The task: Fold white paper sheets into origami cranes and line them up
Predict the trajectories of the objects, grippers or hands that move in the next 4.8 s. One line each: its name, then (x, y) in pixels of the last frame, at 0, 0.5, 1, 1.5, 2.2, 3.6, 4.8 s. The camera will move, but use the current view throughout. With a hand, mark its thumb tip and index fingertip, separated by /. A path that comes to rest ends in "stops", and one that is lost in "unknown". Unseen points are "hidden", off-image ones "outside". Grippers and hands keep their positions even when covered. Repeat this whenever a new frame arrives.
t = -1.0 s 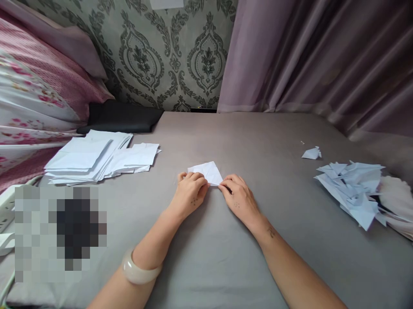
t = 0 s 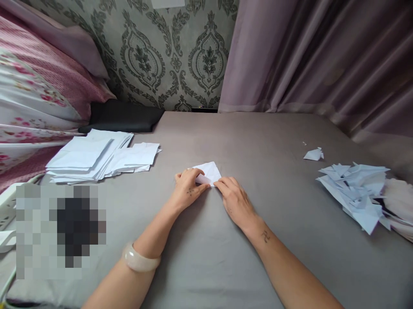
left hand: (208, 183)/(203, 178) (202, 179)/(206, 167) (207, 184)/(213, 187) (204, 191)/(217, 188) (204, 193)/(213, 193) (214, 192)/(209, 195) (207, 182)/(206, 170)
right hand: (224, 190)/(212, 190) (223, 192)/(210, 186) (227, 194)/(213, 189) (240, 194)/(226, 196) (226, 183)/(223, 181) (225, 189)/(223, 190) (229, 197)/(217, 192)

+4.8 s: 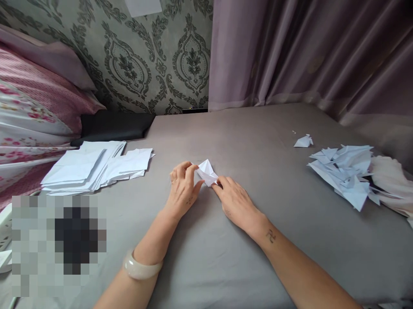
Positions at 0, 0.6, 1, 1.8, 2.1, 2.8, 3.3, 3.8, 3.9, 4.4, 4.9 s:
white folded origami paper: (206, 173) (209, 173) (209, 173) (206, 167) (207, 171) (208, 171) (213, 170) (215, 171) (216, 172) (215, 171) (206, 161)
left hand: (201, 179)/(199, 168) (206, 189)/(214, 188) (202, 191)/(220, 184) (199, 179)/(205, 176) (203, 183)/(205, 186) (196, 180)/(198, 168) (207, 182)/(211, 182) (208, 189)/(216, 186) (208, 190)/(217, 186) (207, 189)/(218, 184) (202, 178)/(202, 162)
right hand: (223, 191)/(212, 189) (234, 193)/(220, 194) (238, 186)/(227, 191) (222, 175)/(217, 178) (221, 183)/(220, 185) (224, 185)/(215, 187) (227, 190)/(217, 190) (234, 189)/(224, 194) (237, 188)/(226, 194) (227, 180)/(224, 177) (222, 174)/(216, 171)

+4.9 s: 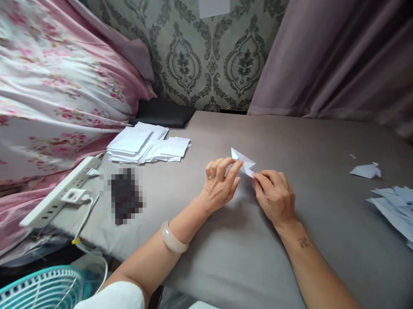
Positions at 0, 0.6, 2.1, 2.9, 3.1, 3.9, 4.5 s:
white folded origami paper: (244, 163) (240, 178) (244, 180) (246, 182) (246, 182) (255, 179) (255, 188)
left hand: (236, 179)/(240, 163) (239, 191)/(235, 193) (238, 189)/(240, 191) (237, 188)/(240, 185) (236, 186)/(244, 179) (249, 176)/(246, 176) (254, 189)/(248, 180)
right hand: (257, 181)/(251, 176) (251, 193)/(249, 194) (257, 203)/(248, 209) (265, 198)/(258, 194) (261, 198)/(252, 189) (268, 189)/(273, 182) (264, 192)/(258, 184)

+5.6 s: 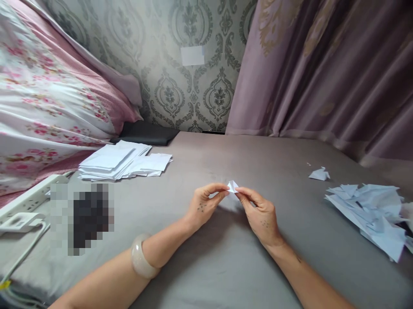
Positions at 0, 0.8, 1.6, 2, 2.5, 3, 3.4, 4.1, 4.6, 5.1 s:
white folded origami paper: (232, 188) (232, 197) (232, 204) (231, 194) (234, 202) (235, 204) (234, 200) (227, 193) stops
left hand: (229, 193)/(230, 191) (230, 194)/(227, 196) (238, 205)/(234, 196) (233, 200)/(227, 196) (236, 203)/(229, 202) (236, 202)/(232, 207) (234, 199)/(231, 202) (220, 194)/(224, 197) (223, 196)/(225, 195) (221, 192)/(223, 195)
right hand: (237, 195)/(235, 190) (238, 195)/(231, 192) (236, 197)/(236, 194) (229, 197)/(230, 191) (235, 195)/(229, 199) (240, 191)/(233, 198) (235, 197)/(231, 195) (235, 198)/(229, 199) (232, 197)/(228, 197) (231, 194)/(228, 198)

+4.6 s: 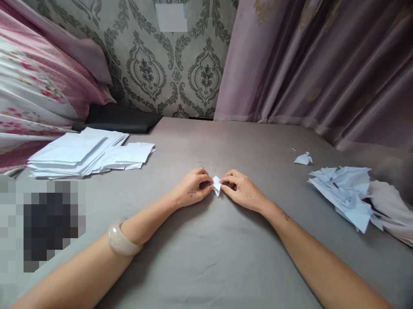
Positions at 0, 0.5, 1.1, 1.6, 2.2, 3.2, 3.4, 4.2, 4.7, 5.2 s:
white folded origami paper: (217, 185) (215, 186) (216, 184) (215, 183) (216, 183) (216, 184) (216, 184) (216, 185) (221, 186) (219, 171)
left hand: (213, 187)/(216, 185) (211, 182)/(213, 185) (212, 179)/(212, 183) (212, 179)/(211, 182) (212, 179)/(209, 183) (207, 185)/(217, 187) (203, 187)/(213, 189) (212, 181)/(209, 183) (221, 180)/(219, 179) (223, 180)/(219, 173)
right hand: (223, 187)/(218, 187) (221, 183)/(219, 188) (221, 180)/(221, 185) (220, 180)/(222, 187) (221, 180)/(222, 186) (223, 183)/(215, 183) (225, 187)/(217, 186) (230, 187)/(220, 186) (222, 180)/(219, 176) (225, 178)/(227, 177)

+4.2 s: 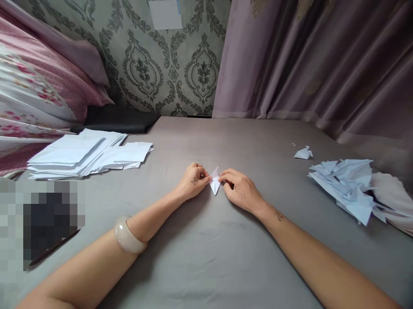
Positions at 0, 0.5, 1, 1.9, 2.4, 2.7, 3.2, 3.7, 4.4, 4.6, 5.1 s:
white folded origami paper: (215, 182) (220, 182) (217, 166) (215, 182) stops
left hand: (211, 177)/(208, 179) (219, 176)/(217, 175) (221, 175)/(217, 169) (207, 188)/(214, 185) (209, 186)/(212, 185) (209, 180)/(210, 183) (210, 178)/(209, 181) (210, 179)/(208, 183) (211, 179)/(211, 179) (210, 183)/(216, 186) (208, 189)/(214, 191)
right hand: (228, 183)/(218, 183) (220, 175)/(217, 172) (222, 173)/(225, 172) (228, 187)/(218, 184) (222, 185)/(218, 185) (220, 180)/(219, 184) (217, 178)/(220, 183) (219, 178)/(220, 183) (220, 179)/(221, 181) (223, 181)/(214, 182) (225, 185)/(217, 188)

